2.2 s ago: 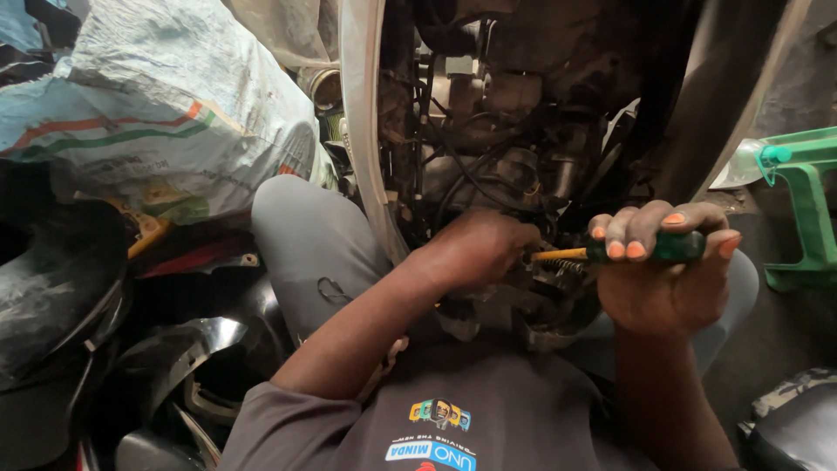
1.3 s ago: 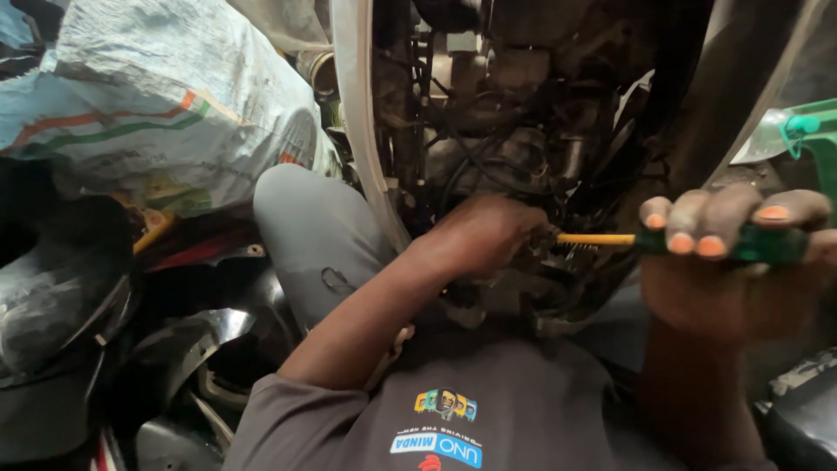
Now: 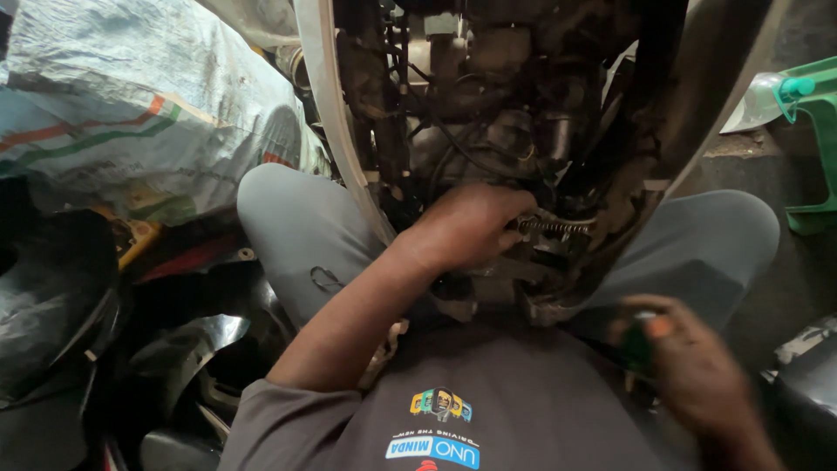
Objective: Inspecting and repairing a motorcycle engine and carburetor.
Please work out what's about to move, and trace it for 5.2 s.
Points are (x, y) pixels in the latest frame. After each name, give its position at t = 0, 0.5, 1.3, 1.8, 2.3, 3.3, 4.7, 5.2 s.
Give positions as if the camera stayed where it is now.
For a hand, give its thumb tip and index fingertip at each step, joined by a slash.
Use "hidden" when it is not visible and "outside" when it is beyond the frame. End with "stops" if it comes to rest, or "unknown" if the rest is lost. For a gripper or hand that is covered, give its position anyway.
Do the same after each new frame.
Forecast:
green-handled screwdriver with yellow shaft: (637, 347) (585, 352) (612, 349) stops
long metal coil spring: (555, 226) (557, 224) (547, 207) (541, 182) (586, 127) (500, 168) (462, 152) (462, 152)
left hand: (519, 236)/(529, 212) (523, 235)/(522, 208) (509, 206)/(512, 187) (493, 176)/(506, 150) (523, 100)/(548, 81) (506, 99)/(527, 91) (606, 179)/(604, 178) (613, 167)/(605, 167)
right hand: (657, 323)/(628, 312) (586, 360)/(595, 337) (622, 329)/(625, 319) (627, 333)/(625, 325) (621, 330)/(618, 320) (635, 320)/(626, 307) (633, 305)/(626, 289) (631, 301)/(624, 285)

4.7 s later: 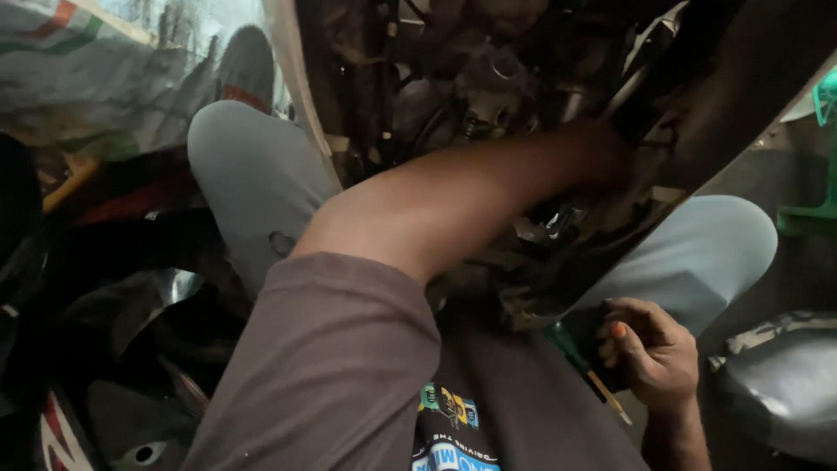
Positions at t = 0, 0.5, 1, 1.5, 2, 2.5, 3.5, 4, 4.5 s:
long metal coil spring: (467, 128) (467, 128) (467, 128) (467, 128) (467, 128) (467, 128) (455, 131) (454, 123) (610, 337)
small metal latch on black cable: hidden hidden hidden (641, 143) (705, 289) (696, 373) (618, 348) (618, 348) hidden
left hand: (613, 178)/(611, 174) (626, 168)/(615, 165) (634, 173)/(617, 163) (672, 110)/(626, 146) (750, 233)/(674, 266) (596, 343)/(609, 305) (462, 163)/(442, 131) (430, 171)/(422, 168) (562, 372)/(560, 341)
right hand: (617, 324)/(612, 304) (616, 320)/(611, 300) (614, 319)/(607, 299) (617, 315)/(609, 297) (678, 311)/(746, 256) (685, 398)/(708, 346) (640, 338)/(650, 312) (650, 332)/(656, 310) (633, 364)/(638, 294)

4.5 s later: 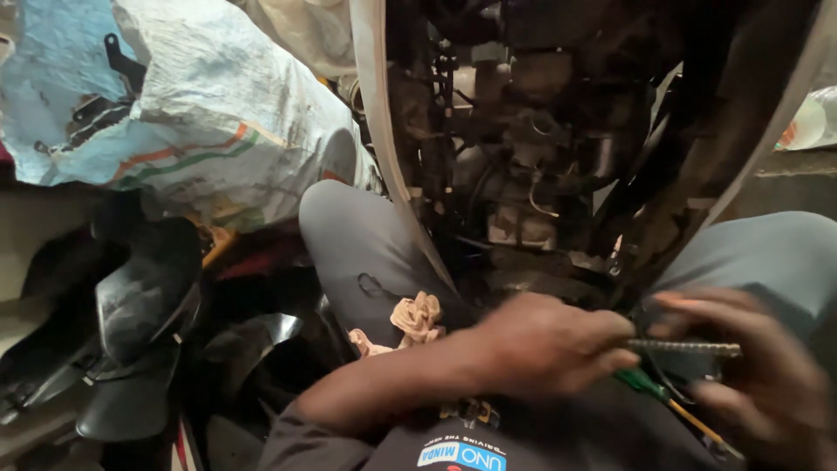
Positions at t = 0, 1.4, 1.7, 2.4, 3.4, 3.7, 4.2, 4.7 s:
grey metal carburetor with short hose: (536, 137) (546, 138) (538, 145) (544, 150) (535, 174) (523, 179) (532, 182) (538, 162)
long metal coil spring: (680, 347) (808, 305) (775, 296) hidden (492, 290) (480, 269) (486, 255) hidden
left hand: (623, 363)/(618, 338) (545, 148)/(534, 132) (546, 149)/(530, 130) (549, 145)/(524, 149) (532, 161)/(502, 173) (526, 171)/(504, 180) (538, 173)/(506, 183) (526, 171)/(511, 173)
right hand: (706, 367)/(701, 303) (781, 306)/(761, 298) (773, 277)/(755, 268) unknown

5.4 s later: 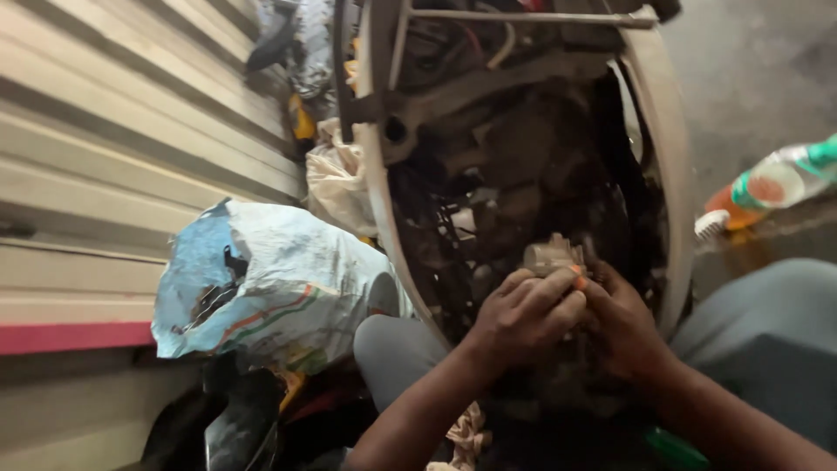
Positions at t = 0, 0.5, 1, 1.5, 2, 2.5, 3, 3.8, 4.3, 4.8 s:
grey metal carburetor with short hose: (556, 266) (527, 291) (523, 295) (527, 297) (521, 294) (521, 296) (516, 294) (514, 292) (513, 292) (508, 288)
long metal coil spring: hidden (574, 299) (546, 368) (530, 351) (529, 354) (526, 349) (519, 347) (524, 340) (522, 329) (519, 336)
left hand: (565, 307)/(570, 293) (488, 268)/(536, 262) (481, 266)/(535, 259) (488, 270)/(531, 267) (483, 264)/(526, 264) (483, 267)/(525, 261) (483, 265)/(521, 267) (482, 267)/(514, 263) (482, 264)/(516, 263) (474, 265)/(508, 261)
right hand: (585, 274)/(566, 268) (548, 306)/(549, 269) (535, 373)/(526, 302) (522, 365)/(537, 324) (522, 373)/(527, 296) (518, 370)/(529, 318) (511, 367)/(529, 319) (510, 365)/(530, 315) (510, 354)/(523, 307) (508, 359)/(513, 292)

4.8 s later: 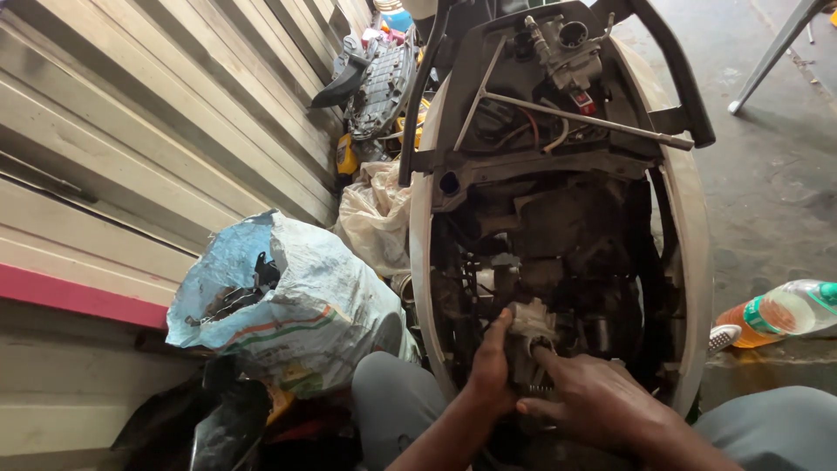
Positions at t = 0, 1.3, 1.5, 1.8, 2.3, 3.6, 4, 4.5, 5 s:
grey metal carburetor with short hose: (532, 340) (537, 360) (536, 358) (535, 352) (537, 357) (527, 340) stops
long metal coil spring: (539, 387) (604, 370) (565, 380) (553, 373) hidden hidden hidden hidden hidden
left hand: (502, 313)/(534, 315) (506, 323)/(539, 324) (506, 324)/(539, 326) (501, 321)/(534, 324) (508, 326)/(540, 332) (495, 309)/(517, 311) (496, 312)/(518, 312) (500, 314)/(522, 316) (497, 312)/(525, 315)
right hand: (526, 406)/(537, 345) (604, 396)/(617, 381) (578, 406)/(582, 376) (555, 390)/(567, 379) (548, 391)/(539, 369) outside/(513, 465) (492, 469)/(513, 456) (491, 464)/(512, 451) outside/(502, 442)

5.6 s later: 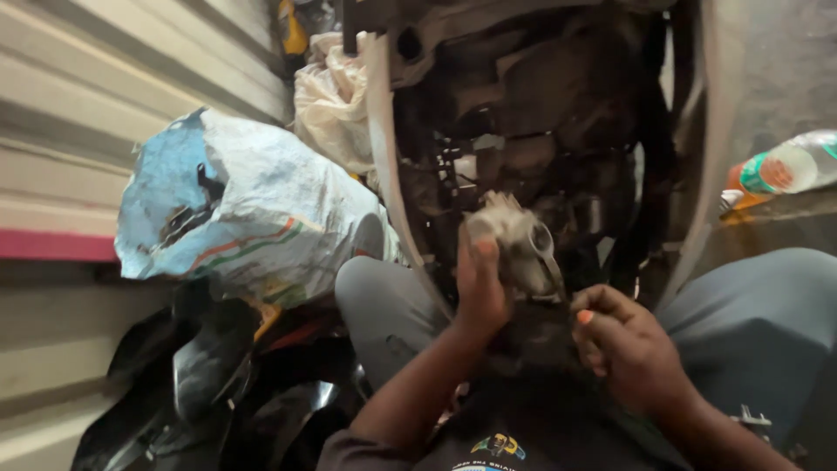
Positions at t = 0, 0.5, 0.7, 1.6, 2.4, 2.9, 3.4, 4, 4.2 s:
grey metal carburetor with short hose: (515, 245) (580, 341) (570, 324) (532, 272) (473, 261) (487, 256) (488, 252) (497, 253) (498, 250)
left hand: (483, 245)/(496, 217) (607, 411)/(563, 302) (600, 380)/(556, 266) (552, 301)/(527, 237) (445, 242)/(471, 237) (475, 259)/(475, 235) (453, 243)/(467, 228) (464, 234)/(487, 227) (464, 232)/(489, 230)
right hand: (573, 330)/(563, 325) (595, 335)/(559, 336) (585, 344)/(551, 331) (551, 311)/(532, 310) outside/(817, 363) (747, 470)/(746, 458) (685, 464)/(693, 440) (660, 395)/(659, 382) (609, 376)/(611, 360)

